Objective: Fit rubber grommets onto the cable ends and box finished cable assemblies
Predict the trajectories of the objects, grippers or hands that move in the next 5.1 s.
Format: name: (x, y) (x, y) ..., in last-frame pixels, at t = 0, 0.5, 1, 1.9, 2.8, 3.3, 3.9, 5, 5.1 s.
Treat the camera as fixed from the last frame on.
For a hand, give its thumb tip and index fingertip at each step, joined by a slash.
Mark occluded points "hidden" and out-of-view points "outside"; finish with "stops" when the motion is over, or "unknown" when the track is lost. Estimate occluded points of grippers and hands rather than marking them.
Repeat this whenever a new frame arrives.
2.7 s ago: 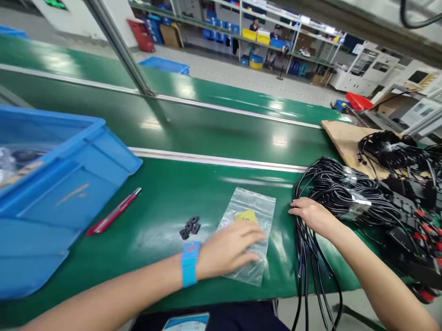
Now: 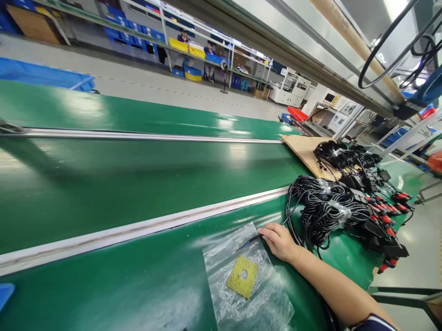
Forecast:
black cable with stripped end: (261, 235) (261, 234) (263, 234) (262, 253) (255, 266) (257, 263) (272, 252) (275, 269) (282, 269)
black rubber grommet: hidden hidden hidden hidden (212, 285) (221, 286) (237, 269) (268, 272) (278, 272)
right hand: (265, 236)/(258, 230) (263, 235)/(257, 230) (267, 236)/(262, 230) (272, 251)/(261, 249) (273, 261)/(259, 262) (273, 258)/(262, 258) (282, 251)/(276, 249) (285, 262)/(277, 264) (289, 266)/(280, 265)

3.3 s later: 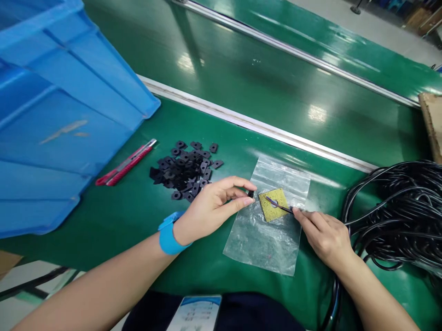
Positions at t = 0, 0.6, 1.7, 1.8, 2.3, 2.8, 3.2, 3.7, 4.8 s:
black cable with stripped end: (288, 210) (312, 212) (300, 230) (307, 238) (310, 235) (313, 234) (311, 232) (311, 228) (303, 150)
black rubber grommet: (251, 194) (268, 190) (292, 224) (302, 236) (308, 235) (311, 234) (311, 233) (309, 228) (293, 150)
left hand: (253, 199)/(255, 190) (276, 198)/(275, 184) (313, 247)/(305, 224) (324, 259)/(316, 233) (334, 262)/(333, 237) (334, 259)/(340, 232) (331, 260)/(336, 226) (314, 230)/(320, 226) (287, 147)/(283, 138)
right hand: (307, 221)/(296, 210) (328, 225)/(325, 216) (325, 238)/(316, 230) (328, 246)/(321, 236) (331, 244)/(323, 246) (336, 243)/(326, 245) (331, 242)/(324, 242) (332, 238)/(324, 230) (358, 238)/(350, 234)

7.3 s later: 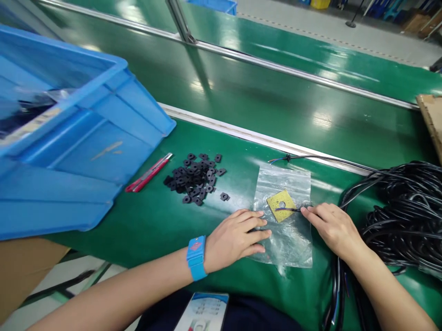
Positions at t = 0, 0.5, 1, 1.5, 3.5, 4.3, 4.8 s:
black cable with stripped end: (297, 210) (317, 208) (319, 209) (318, 208) (325, 211) (327, 215) (328, 216)
black rubber grommet: (224, 197) (229, 196) (294, 183) (299, 182) (312, 207) (325, 213) (327, 214)
left hand: (266, 252)/(270, 235) (237, 200)/(235, 198) (300, 180)/(286, 183) (309, 185)/(292, 187) (333, 235)/(309, 201) (335, 217)/(322, 187) unknown
right hand: (313, 217)/(304, 212) (330, 215)/(324, 209) (336, 217)/(333, 211) (336, 217)/(332, 211) unknown

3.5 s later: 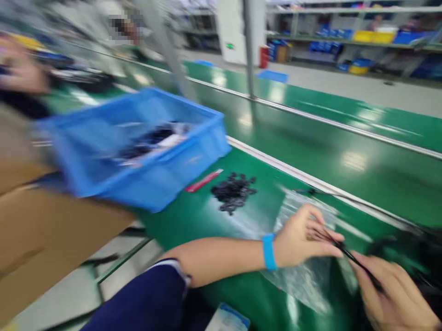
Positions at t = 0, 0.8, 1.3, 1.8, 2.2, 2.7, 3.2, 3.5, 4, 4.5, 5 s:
black cable with stripped end: (345, 252) (348, 258) (349, 259) (350, 260) (346, 253) (342, 255) (319, 199) (323, 200) stops
black cable with stripped end: hidden hidden hidden hidden hidden hidden hidden hidden outside (312, 245) (314, 249)
black rubber grommet: (331, 241) (348, 252) (351, 255) (353, 258) (351, 249) (345, 252) (315, 195) stops
left hand: (349, 268)/(329, 233) (355, 257)/(343, 224) unknown

